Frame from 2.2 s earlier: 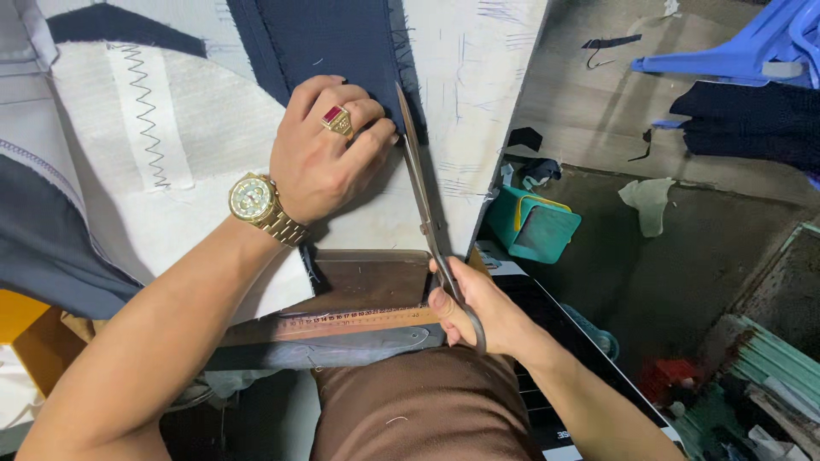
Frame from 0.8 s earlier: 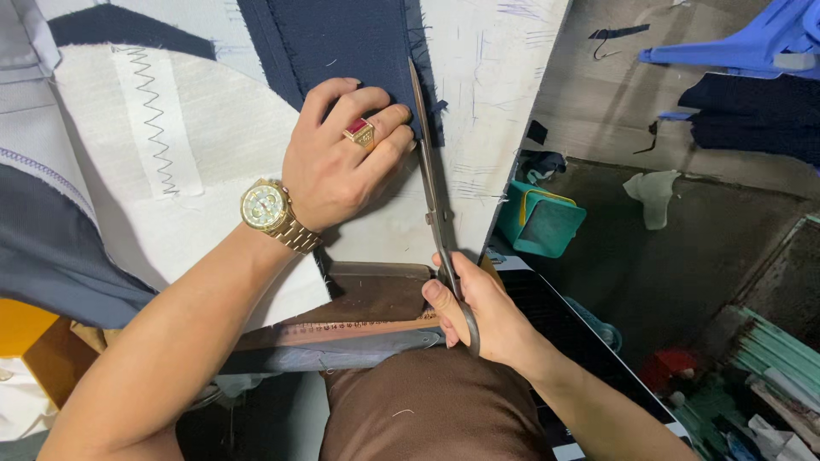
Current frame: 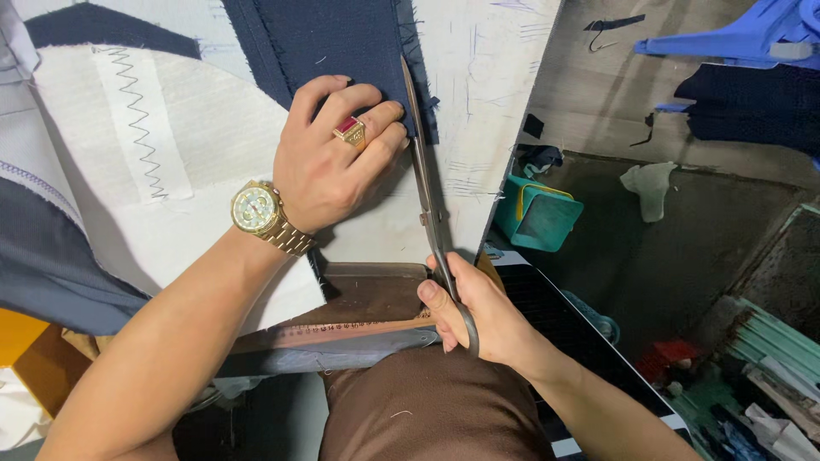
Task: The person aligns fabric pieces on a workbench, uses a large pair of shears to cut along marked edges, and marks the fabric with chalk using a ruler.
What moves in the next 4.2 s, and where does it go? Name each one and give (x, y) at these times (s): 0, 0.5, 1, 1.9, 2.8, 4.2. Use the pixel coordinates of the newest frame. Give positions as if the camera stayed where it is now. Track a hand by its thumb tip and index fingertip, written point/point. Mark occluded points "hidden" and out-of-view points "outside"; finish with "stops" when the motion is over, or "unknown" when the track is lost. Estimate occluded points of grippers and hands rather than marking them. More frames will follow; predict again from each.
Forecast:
large metal tailor's shears: (430, 219) (428, 203) (427, 207) (415, 180) (407, 164) outside
left hand: (397, 131)/(397, 130) (395, 132)/(398, 129) (395, 127)/(392, 126) (390, 125)/(384, 120) (381, 121)/(378, 119) outside
right hand: (420, 284)/(421, 277) (410, 269)/(421, 268) (412, 274)/(417, 271) (389, 249)/(402, 248) (382, 231)/(390, 229) (366, 78)/(402, 70)

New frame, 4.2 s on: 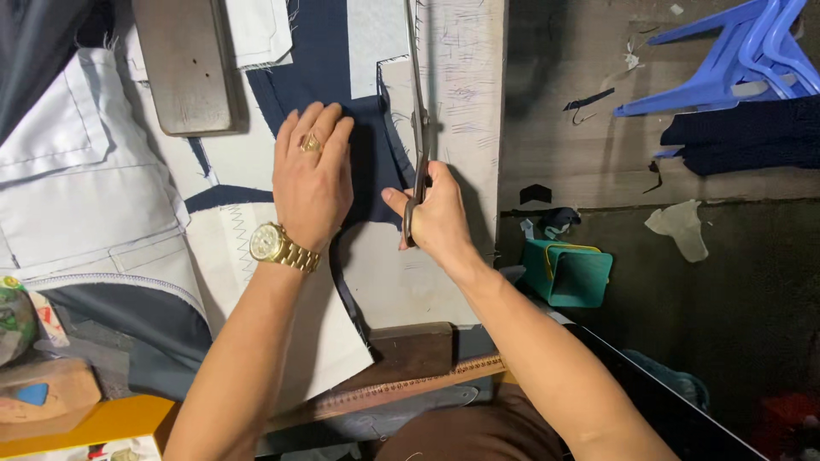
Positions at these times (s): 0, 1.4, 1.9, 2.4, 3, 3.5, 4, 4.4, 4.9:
large metal tailor's shears: (420, 122) (412, 165) (416, 264) (400, 260) (391, 233) (392, 231) (388, 213) (388, 208) (385, 198)
left hand: (350, 139)/(354, 123) (371, 202)/(381, 180) (365, 200)/(368, 185) (360, 197)/(365, 184) (364, 198)/(365, 185) (361, 197)/(366, 183) stops
right hand: (385, 190)/(408, 180) (396, 230)/(411, 211) (414, 319)/(409, 313) (396, 309)/(390, 314) (373, 280)/(377, 283) (371, 278)/(379, 288) (366, 263)/(373, 272) (366, 262)/(375, 273) (360, 248)/(368, 259)

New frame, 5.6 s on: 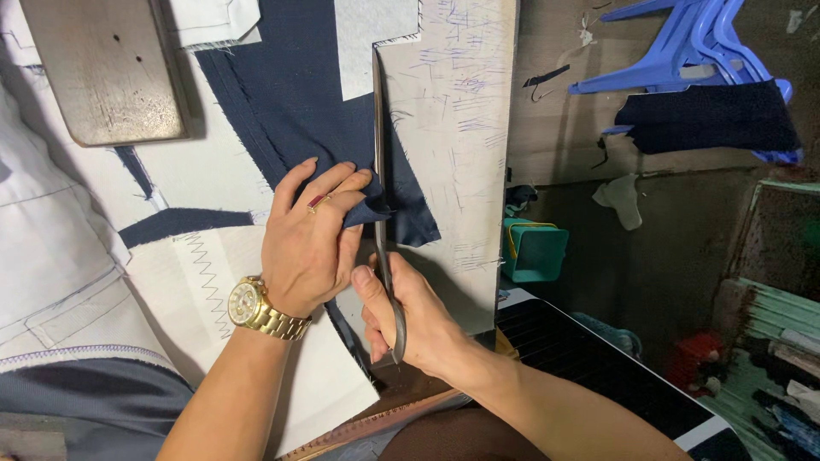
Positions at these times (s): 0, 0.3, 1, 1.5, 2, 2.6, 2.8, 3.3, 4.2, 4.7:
large metal tailor's shears: (381, 211) (381, 211) (378, 207) (378, 209) (477, 283) (593, 200) (560, 163) (518, 35) outside outside
left hand: (361, 216)/(364, 198) (359, 215)/(362, 196) (347, 213)/(351, 181) (366, 226)/(356, 183) (411, 240)/(373, 230) (496, 310)/(492, 298) (507, 293)/(503, 281) (511, 196)/(503, 189) (448, 96)/(429, 84) (439, 93)/(423, 83)
right hand: (358, 267)/(356, 282) (358, 268)/(356, 284) (353, 260)/(353, 274) (360, 268)/(355, 289) (467, 344)/(462, 344) (589, 263)/(571, 241) (577, 227)/(557, 211) (599, 60)/(562, 58) outside outside

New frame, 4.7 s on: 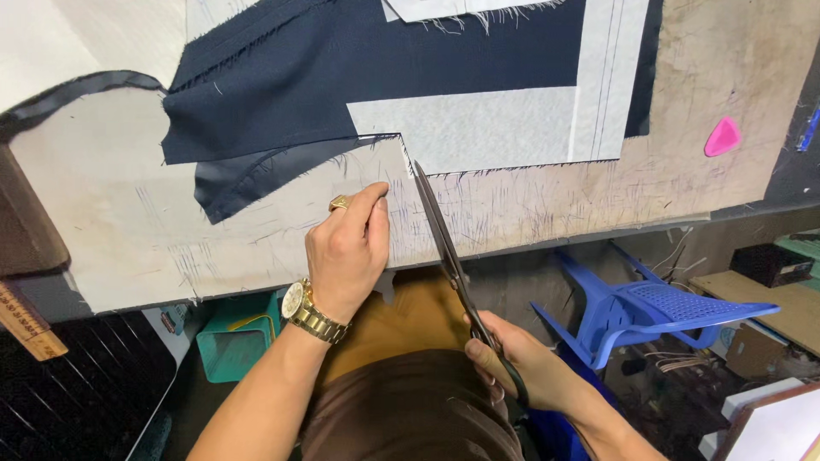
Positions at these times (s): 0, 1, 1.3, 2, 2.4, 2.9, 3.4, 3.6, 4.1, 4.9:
large metal tailor's shears: (459, 279) (455, 278) (464, 304) (449, 263) stops
left hand: (377, 202)/(383, 186) (375, 204)/(383, 189) (377, 205)/(383, 187) (408, 166)/(412, 182) (406, 164)/(410, 183) stops
right hand: (465, 345)/(465, 347) (464, 351)/(467, 359) (478, 372)/(473, 372) (450, 326)/(437, 316) (447, 322)/(437, 302) (445, 319)/(438, 302) (442, 315)/(440, 304) (441, 315)/(443, 307) (441, 319)/(445, 310) (451, 326)/(447, 312)

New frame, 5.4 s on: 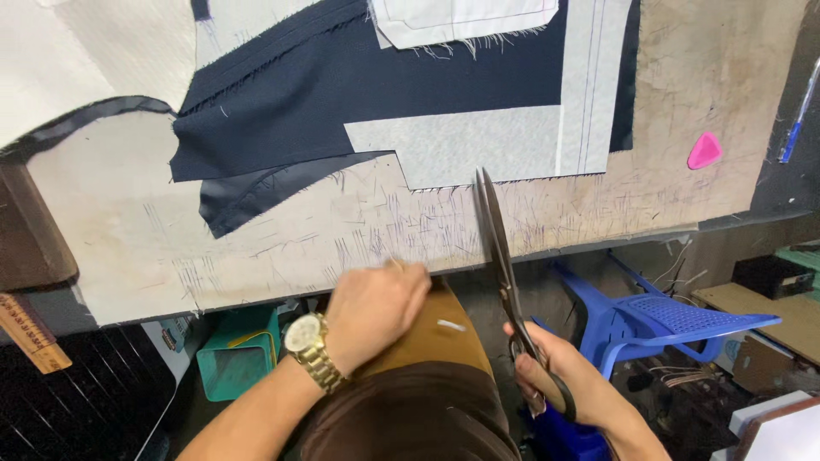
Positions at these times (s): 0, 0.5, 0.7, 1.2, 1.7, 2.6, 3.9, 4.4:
large metal tailor's shears: (507, 292) (540, 285) (565, 281) (663, 206) (755, 10) (742, 47) hidden hidden
pink triangular tailor's chalk: (703, 151) (703, 151) (703, 151) (703, 151) (703, 151) (704, 163) (445, 215) (439, 203)
left hand: (424, 276)/(410, 290) (397, 166)/(406, 166) (394, 171)/(413, 156) (368, 211)/(381, 203) (370, 216)/(381, 206) (352, 126)/(384, 131) (436, 152)/(443, 156) (436, 170)/(442, 170)
right hand: (513, 358)/(496, 342) (539, 342)/(524, 333) (558, 339)/(546, 321) (627, 261)/(635, 240) (718, 60)/(733, 47) (682, 163)/(691, 163) (442, 220)/(438, 223) (432, 204)/(420, 219)

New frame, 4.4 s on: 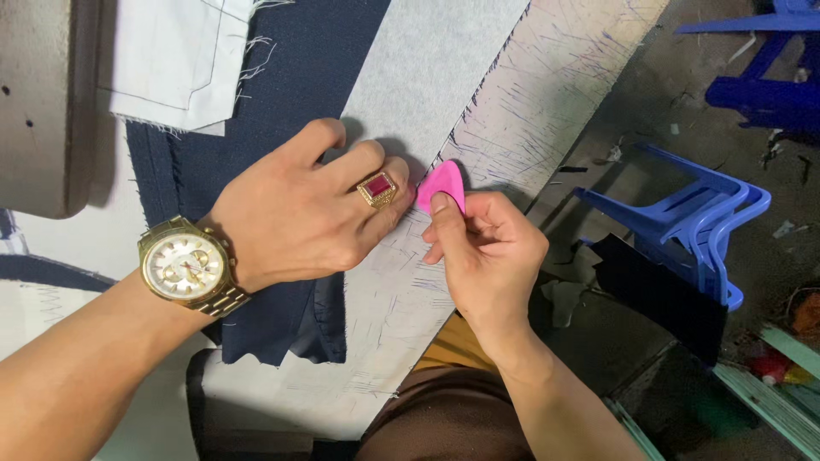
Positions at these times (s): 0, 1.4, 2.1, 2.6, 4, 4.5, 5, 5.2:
pink triangular tailor's chalk: (442, 187) outside outside outside outside outside outside outside
left hand: (397, 200)/(404, 180) outside outside outside outside (656, 135)/(621, 157) unknown
right hand: (437, 198)/(443, 223) outside outside outside outside outside outside outside

